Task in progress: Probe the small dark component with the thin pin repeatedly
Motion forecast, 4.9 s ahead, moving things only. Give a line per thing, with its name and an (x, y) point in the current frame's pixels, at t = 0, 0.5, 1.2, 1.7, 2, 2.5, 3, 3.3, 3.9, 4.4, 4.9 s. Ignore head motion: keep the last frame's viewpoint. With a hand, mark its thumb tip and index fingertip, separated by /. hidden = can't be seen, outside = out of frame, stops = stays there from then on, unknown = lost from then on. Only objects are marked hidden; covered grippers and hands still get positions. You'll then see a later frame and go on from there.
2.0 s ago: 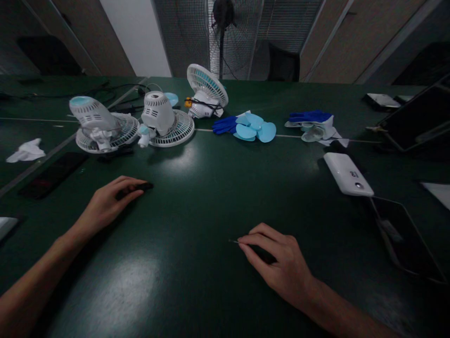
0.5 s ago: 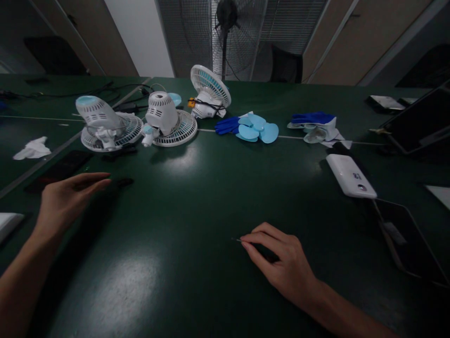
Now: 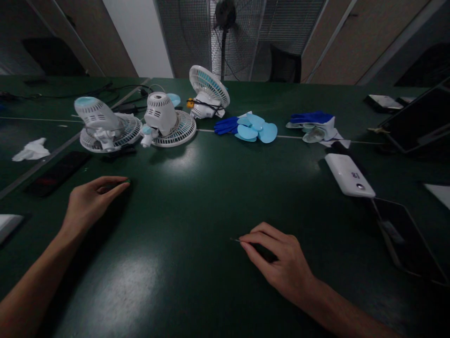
small black component with green insert: (127, 183) (124, 183) (124, 183) (125, 183) (129, 181) (211, 221) (227, 237) (227, 237) (225, 239) (201, 223) (143, 187)
left hand: (129, 186)/(125, 179) (125, 184)/(120, 179) (126, 184)/(120, 181) (124, 183)/(120, 180) (131, 185)/(131, 178) (211, 227)/(217, 224) (229, 245)/(235, 232) (230, 244)/(234, 237) (232, 246)/(235, 239) (194, 225)/(205, 220) (141, 195)/(144, 184)
right hand: (247, 243)/(239, 242) (248, 244)/(239, 243) (247, 244)/(240, 244) (248, 245)/(240, 244) (247, 245)/(239, 244) (248, 244)/(240, 244) (255, 243)/(247, 243) (255, 245)/(248, 246) (248, 246)/(239, 244) (254, 241)/(246, 241) (254, 241)/(245, 241)

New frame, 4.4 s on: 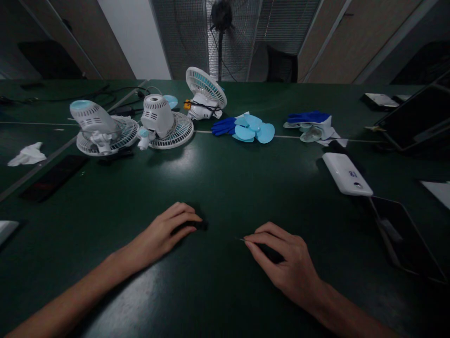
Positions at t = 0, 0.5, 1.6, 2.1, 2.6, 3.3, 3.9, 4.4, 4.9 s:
small black component with green insert: (199, 225) (140, 191) (143, 190) (143, 190) (146, 191) (225, 241) (221, 243) (201, 225) (125, 184)
thin metal pin: (240, 239) (240, 239) (238, 240) (239, 240) (238, 239) (237, 243) (229, 248) (237, 243) (235, 243)
left hand: (192, 228)/(203, 222) (137, 198)/(141, 188) (142, 193)/(140, 186) (142, 190)/(139, 186) (144, 195)/(143, 188) (225, 248)/(231, 240) (224, 248)/(230, 241) (193, 230)/(204, 221) (121, 189)/(121, 181)
right hand: (252, 243)/(244, 243) (251, 243)/(243, 243) (251, 244)/(243, 243) (251, 244)/(243, 243) (250, 244)/(242, 244) (249, 246)/(241, 245) (241, 249)/(233, 249) (248, 245)/(239, 244) (247, 246)/(239, 246)

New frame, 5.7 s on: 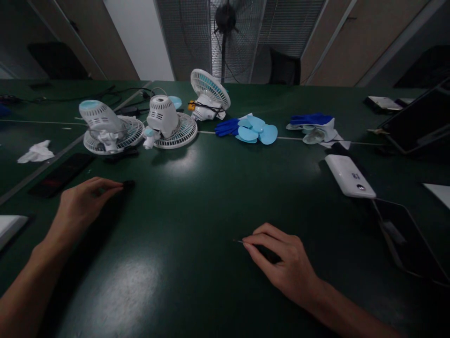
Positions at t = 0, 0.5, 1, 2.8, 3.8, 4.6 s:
left hand: (122, 190)/(121, 186) (110, 188)/(108, 182) (112, 186)/(109, 179) (105, 201)/(100, 200) (109, 200)/(105, 195) (121, 189)/(114, 185)

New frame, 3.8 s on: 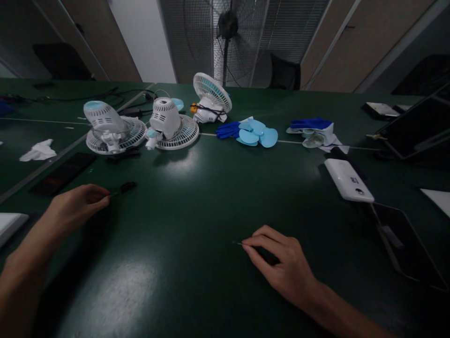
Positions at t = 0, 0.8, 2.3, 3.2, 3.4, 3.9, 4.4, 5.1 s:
small black component with green insert: (127, 187) (127, 187) (130, 187) (136, 187) (166, 196) (226, 240) (225, 242) (223, 244)
left hand: (109, 200)/(106, 195) (122, 189)/(115, 185) (126, 188)/(120, 184) (134, 192)/(135, 187) (162, 205)/(167, 199) (221, 248)/(230, 239) (224, 249)/(230, 242) (225, 252)/(228, 243)
right hand: (251, 246)/(243, 247) (250, 248)/(242, 247) (249, 247)/(243, 247) (249, 247)/(242, 247) (250, 247)/(243, 247) (250, 247)/(243, 247) (246, 248)/(238, 247) (239, 247)/(232, 246)

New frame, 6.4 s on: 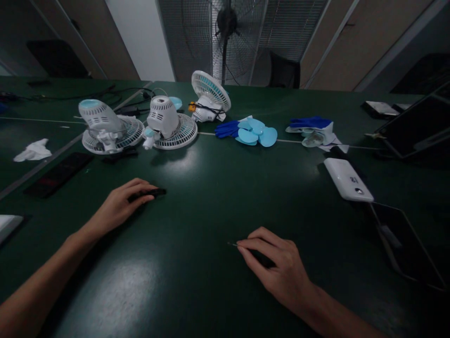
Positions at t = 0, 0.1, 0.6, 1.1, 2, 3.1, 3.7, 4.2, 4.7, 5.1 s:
small black component with green insert: (157, 192) (144, 188) (125, 185) (127, 185) (127, 184) (128, 183) (193, 219) (222, 245) stops
left hand: (155, 199)/(160, 191) (143, 193)/(147, 186) (117, 197)/(120, 182) unknown

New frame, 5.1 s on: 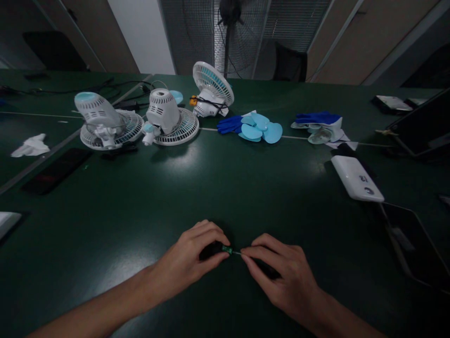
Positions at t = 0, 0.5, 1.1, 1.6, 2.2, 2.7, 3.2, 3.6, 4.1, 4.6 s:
small black component with green insert: (225, 249) (226, 250) (226, 253) (228, 252) (114, 180) (108, 178) stops
left hand: (227, 256)/(231, 249) (227, 257)/(230, 249) (228, 261)/(232, 251) (225, 260)/(222, 255) (116, 186)/(117, 177) (105, 186)/(106, 175) (108, 190)/(108, 180) (106, 190)/(107, 180) (105, 189)/(108, 180) (106, 183)/(107, 177)

